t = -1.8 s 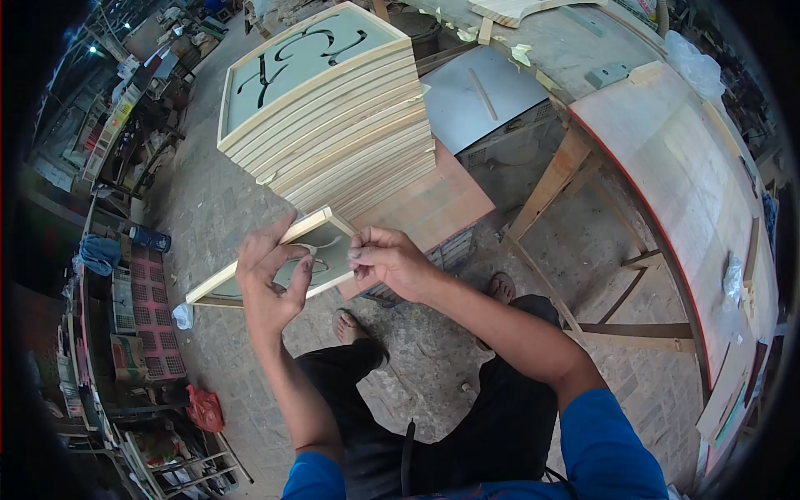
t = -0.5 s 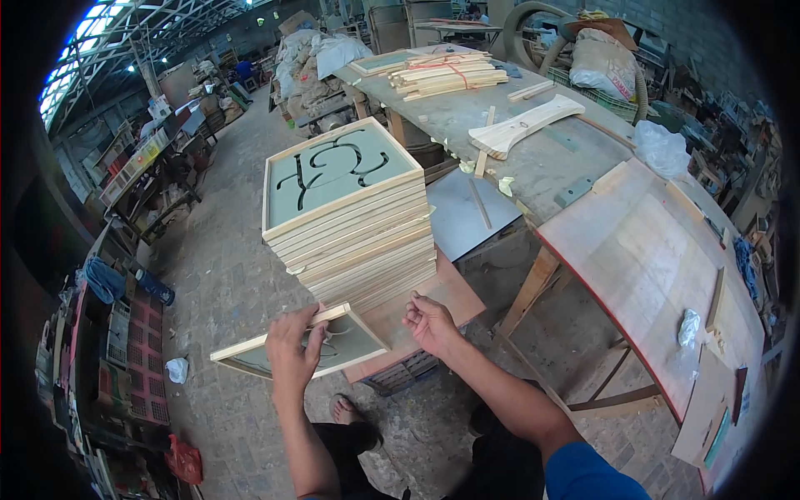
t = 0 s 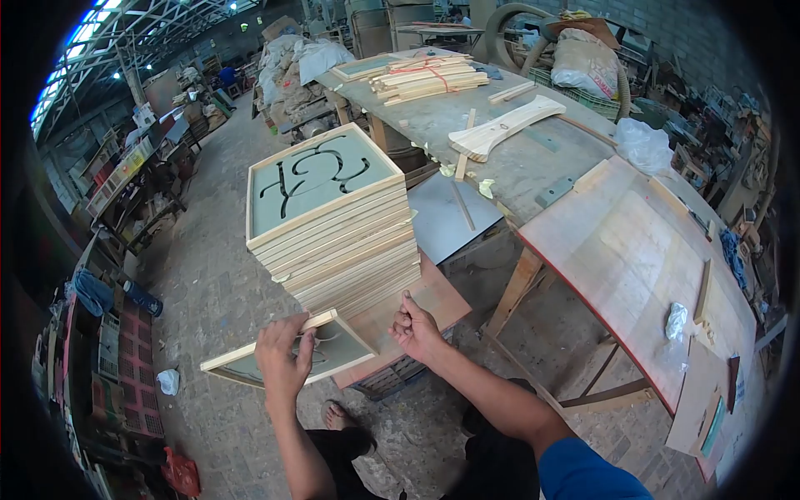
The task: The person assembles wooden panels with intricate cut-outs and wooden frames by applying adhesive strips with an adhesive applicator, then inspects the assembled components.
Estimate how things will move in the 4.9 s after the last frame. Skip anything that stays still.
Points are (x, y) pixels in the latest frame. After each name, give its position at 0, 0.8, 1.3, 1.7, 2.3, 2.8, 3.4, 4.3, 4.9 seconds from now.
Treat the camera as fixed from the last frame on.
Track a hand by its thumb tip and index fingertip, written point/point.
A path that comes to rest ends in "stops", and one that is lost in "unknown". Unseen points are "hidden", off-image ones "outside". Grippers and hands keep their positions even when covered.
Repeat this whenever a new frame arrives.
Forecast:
wood-framed green cut-out panel: (300, 352) (306, 353) (314, 352) (298, 352) (267, 364) (255, 371) (286, 353) (325, 349) (325, 349)
left hand: (312, 335)/(305, 319) (312, 333)/(306, 320) (309, 330)/(304, 319) (307, 332)/(303, 318) (306, 336)/(298, 325) (293, 341)/(286, 328) (302, 333)/(297, 321) (303, 327)/(297, 313) (303, 326)/(298, 311)
right hand: (406, 295)/(405, 309) (403, 300)/(406, 315) (402, 301)/(424, 276) (405, 301)/(410, 281) (389, 303)/(387, 307) (374, 312)/(373, 310) (400, 305)/(396, 299) (410, 295)/(424, 278) (408, 298)/(425, 273)

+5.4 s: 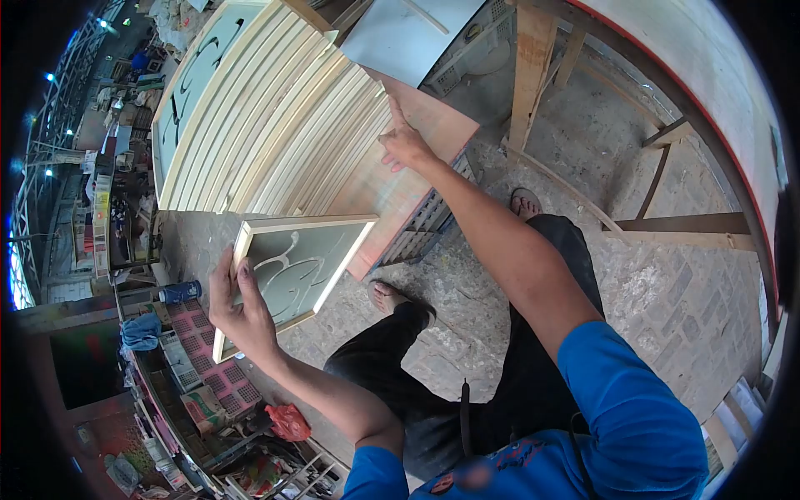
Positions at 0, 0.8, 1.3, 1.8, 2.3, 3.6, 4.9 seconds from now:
wood-framed green cut-out panel: (284, 274) (282, 274) (280, 274) (279, 274) (280, 273) (279, 272) (268, 282)
right hand: (381, 140)/(396, 99) (382, 129)/(391, 88) (378, 123)/(386, 84) (379, 121)/(381, 85) (376, 117)/(378, 80) (361, 102)/(363, 63) (352, 93)/(357, 48)

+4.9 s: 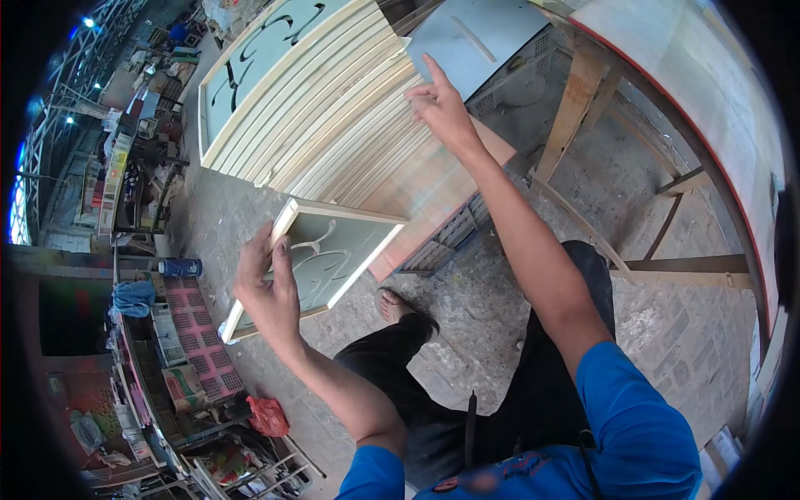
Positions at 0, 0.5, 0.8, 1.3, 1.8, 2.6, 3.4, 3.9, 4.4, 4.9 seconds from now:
wood-framed green cut-out panel: (310, 259) (310, 258) (310, 258) (305, 261) (301, 264) (292, 266) (275, 278) (280, 283) (290, 277) (287, 281)
right hand: (416, 99)/(426, 59) (409, 93)/(419, 54) (405, 95)/(413, 54) (399, 89)/(407, 44) (399, 82)/(410, 37) (389, 64)/(399, 18) (382, 35)/outside (376, 213)/(341, 188) (369, 231)/(347, 193) (410, 154)/(409, 123)

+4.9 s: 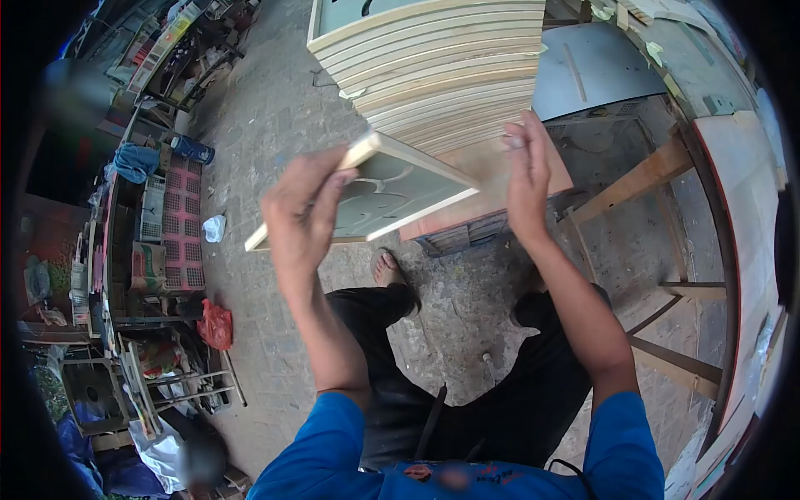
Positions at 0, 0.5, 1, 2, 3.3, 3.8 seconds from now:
wood-framed green cut-out panel: (362, 196) (327, 211) (325, 200) (373, 176) (403, 213) (370, 186)
left hand: (347, 175)/(346, 151) (204, 212)/(198, 193) (214, 209)/(213, 185) (241, 186)/(244, 167) (295, 173)/(302, 159) (208, 185)/(211, 159)
right hand: (516, 142)/(523, 116) (519, 153)/(473, 137) (483, 158)/(480, 137) (507, 160)/(501, 134) (495, 214)/(502, 130) (510, 162)/(519, 107)

